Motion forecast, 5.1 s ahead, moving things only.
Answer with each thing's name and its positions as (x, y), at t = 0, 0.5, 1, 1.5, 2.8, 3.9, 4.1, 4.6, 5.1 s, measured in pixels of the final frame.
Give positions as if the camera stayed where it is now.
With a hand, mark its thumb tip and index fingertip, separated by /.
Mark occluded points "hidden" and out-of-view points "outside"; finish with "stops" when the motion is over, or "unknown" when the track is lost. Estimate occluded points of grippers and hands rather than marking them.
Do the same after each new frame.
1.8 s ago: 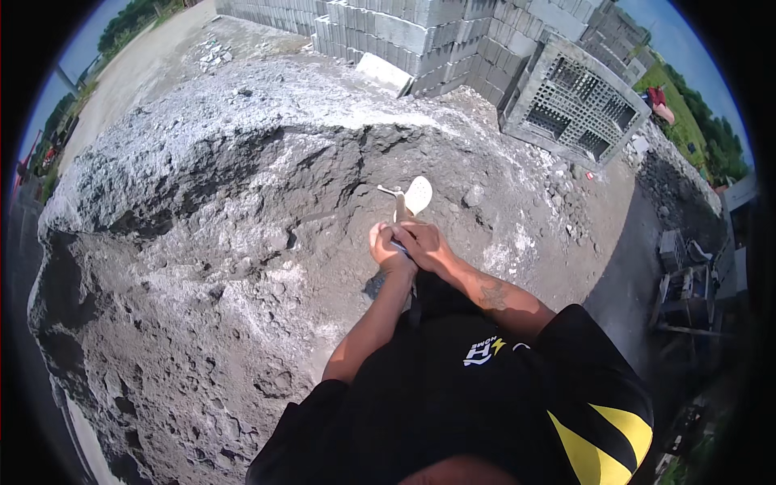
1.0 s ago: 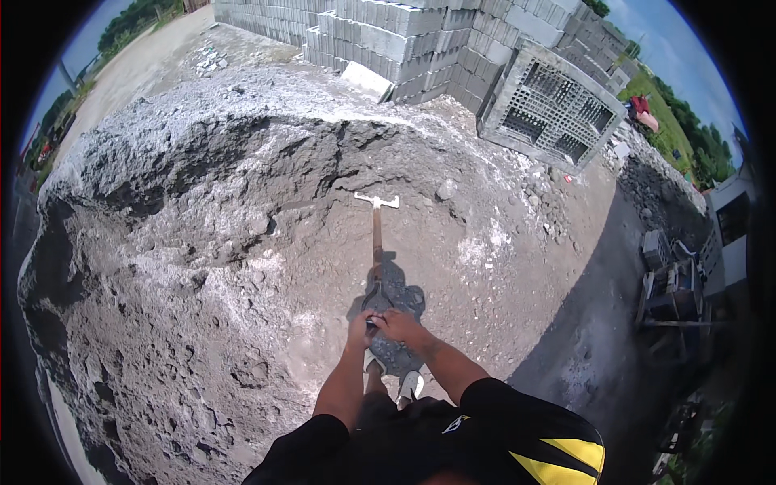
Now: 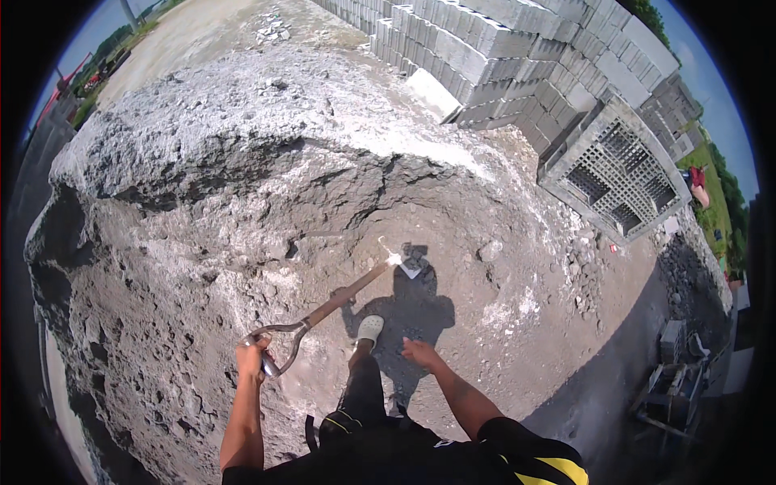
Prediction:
metal shovel with D-grip handle: (341, 298) (356, 304) (368, 332) (463, 484) (393, 375) (395, 315) (384, 313) (370, 327) (374, 323)
left hand: (269, 338)/(266, 336) (279, 381)/(270, 383) (243, 350)/(237, 343) (461, 450)/(468, 445) (344, 413)/(341, 420) (350, 327)/(342, 327) (324, 340)/(315, 340) (298, 375)/(297, 380) (282, 376)/(280, 384)
right hand: (404, 341)/(403, 347) (356, 293)/(358, 297) (383, 311)/(383, 314) (464, 475)/(462, 473) (362, 393)/(370, 386) (431, 413)/(434, 410) (455, 425)/(457, 427) (423, 352)/(428, 357) (373, 307)/(374, 310)

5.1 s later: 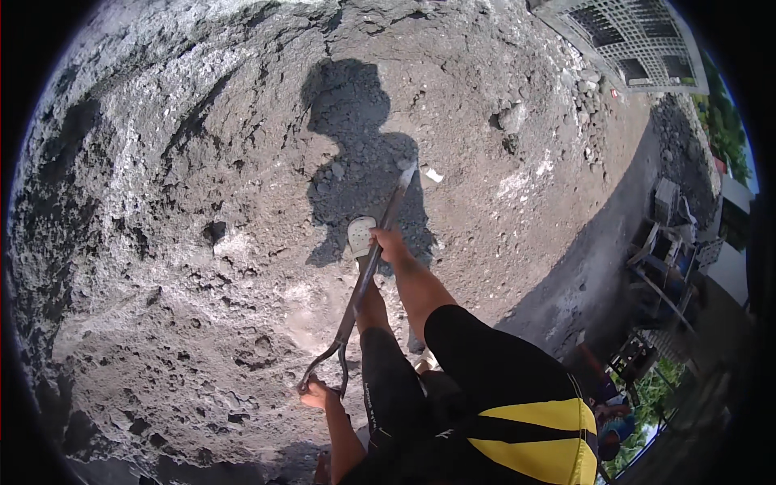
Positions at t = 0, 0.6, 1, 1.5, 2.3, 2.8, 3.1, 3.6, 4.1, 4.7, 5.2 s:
metal shovel with D-grip handle: (373, 257) (401, 312) (503, 373) (527, 426) (408, 435) (426, 422) (381, 323) (363, 324) (419, 344) (326, 322) (321, 311)
left hand: (302, 378)/(305, 385) (238, 403)/(230, 405) (492, 382)/(493, 381) (545, 473)/(554, 465) outside (403, 431)/(398, 421) (347, 334)/(344, 328) (337, 368)/(337, 360) (419, 384)/(421, 380) (291, 413)/(288, 413) (298, 435)/(296, 437)
right hand: (362, 233)/(365, 234) (416, 290)/(414, 293) (501, 350)/(500, 351) (516, 389)/(514, 387) (374, 390)/(377, 380) (421, 455)/(419, 438) (373, 376)/(371, 361) (353, 387)/(346, 377) (434, 397)/(432, 377) (374, 315)/(386, 312) (308, 285)/(312, 287)

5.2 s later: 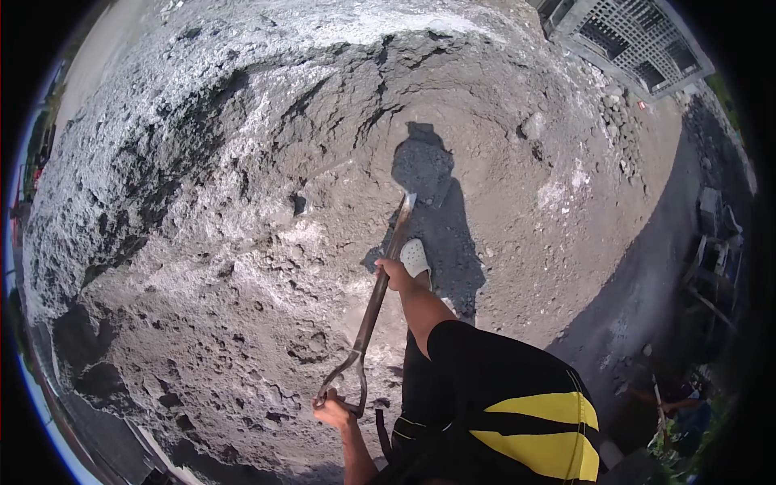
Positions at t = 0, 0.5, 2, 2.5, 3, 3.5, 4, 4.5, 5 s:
metal shovel with D-grip handle: (383, 276) (471, 328) (405, 410) (353, 438) (382, 320) (406, 314) (393, 324) (348, 299) (358, 290)
left hand: (333, 391)/(330, 394) (340, 375)/(332, 376) outside (345, 448)/(344, 441) (378, 349)/(365, 336) (417, 368)/(418, 363) (388, 359)/(385, 358) (318, 378)/(326, 383) (305, 385)/(315, 394)
right hand: (375, 260)/(378, 262) (474, 304)/(473, 307) (391, 370)/(393, 370) (362, 470)/(364, 443) (392, 367)/(388, 353) (436, 389)/(435, 371) (558, 381)/(560, 379) (407, 296)/(419, 297) (357, 260)/(358, 262)

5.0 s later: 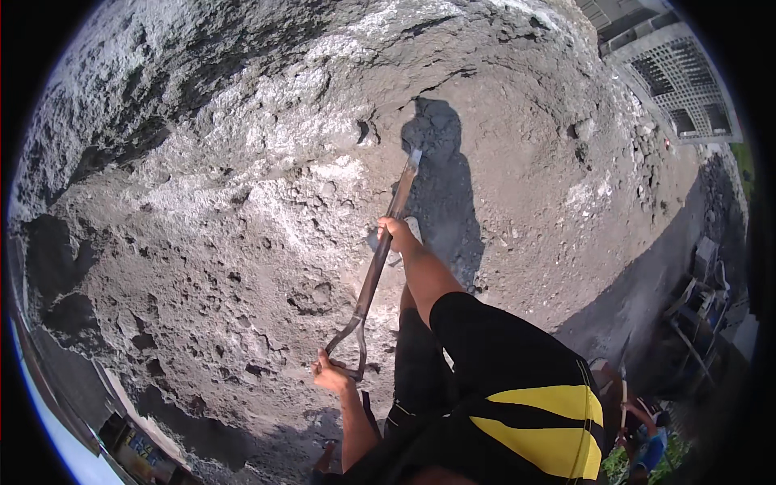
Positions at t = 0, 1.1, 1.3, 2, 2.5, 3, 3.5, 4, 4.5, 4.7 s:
metal shovel with D-grip handle: (382, 249) (543, 464) (548, 441) (420, 403) (384, 398) (390, 311) (404, 292) (430, 351) (327, 326) (335, 304)
left hand: (317, 351)/(326, 361) outside outside/(572, 476) outside/(397, 484) (381, 412)/(373, 404) (391, 338)/(372, 321) (406, 346)/(403, 337) (429, 390)/(426, 384) (287, 408)/(289, 410) (306, 413)/(307, 414)
right hand: (379, 218)/(379, 221) (543, 436)/(541, 431) (542, 407)/(540, 407) (393, 369)/(397, 366) (399, 437)/(399, 412) (403, 350)/(405, 333) (424, 355)/(422, 343) (489, 387)/(482, 371) (402, 314)/(406, 310) (346, 280)/(352, 281)

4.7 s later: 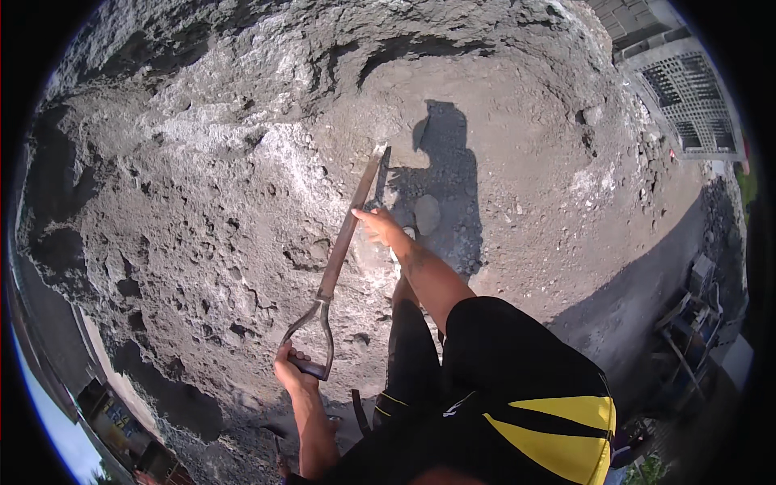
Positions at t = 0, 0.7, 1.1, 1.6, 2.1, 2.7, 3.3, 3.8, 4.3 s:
metal shovel with D-grip handle: (349, 224) (409, 271) (511, 375) (520, 454) (456, 405) (318, 282) (333, 214) (377, 242) (413, 294)
left hand: (291, 340)/(292, 342) (281, 339)/(275, 341) (482, 360)/(484, 361) outside outside/(422, 484) (318, 338)/(308, 334) (371, 200)/(365, 194) (387, 303)/(391, 303) (393, 346)/(392, 343)
right hand: (364, 207)/(369, 212) (406, 244)/(407, 251) (518, 356)/(514, 358) (524, 431)/(521, 430) (455, 332)/(455, 333) (340, 309)/(353, 286) (379, 243)/(391, 233) (399, 334)/(400, 322) (460, 378)/(458, 360)

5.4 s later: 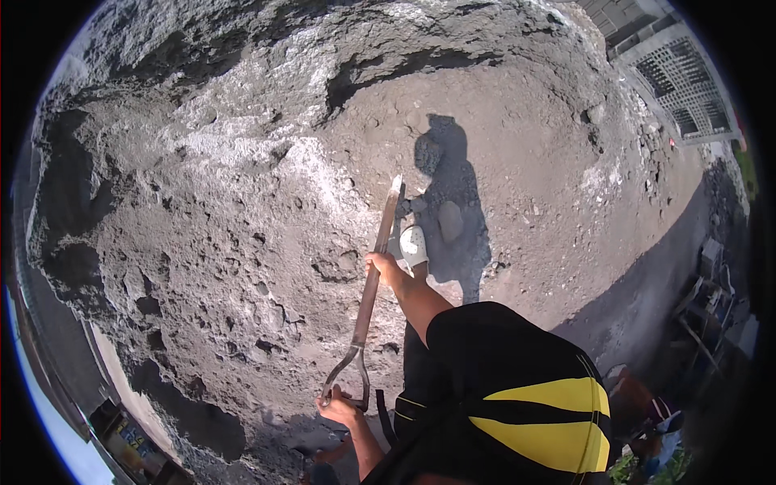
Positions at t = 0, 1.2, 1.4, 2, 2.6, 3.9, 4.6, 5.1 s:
metal shovel with D-grip handle: (376, 266) (559, 419) (520, 395) (418, 347) (374, 268) (437, 273) (367, 268) (379, 257)
left hand: (336, 388)/(334, 392) (552, 463)/(567, 456) (506, 473)/(515, 462) (380, 456)/(378, 456) (373, 305)/(369, 301) (442, 332)/(445, 333) (317, 359)/(311, 357) (304, 347)/(298, 349)
right hand: (365, 256)/(366, 258) (558, 384)/(557, 386) (519, 337)/(518, 340) (402, 305)/(405, 305) (375, 347)/(382, 317) (452, 350)/(452, 332) (384, 263)/(398, 260) (377, 232)/(378, 236)

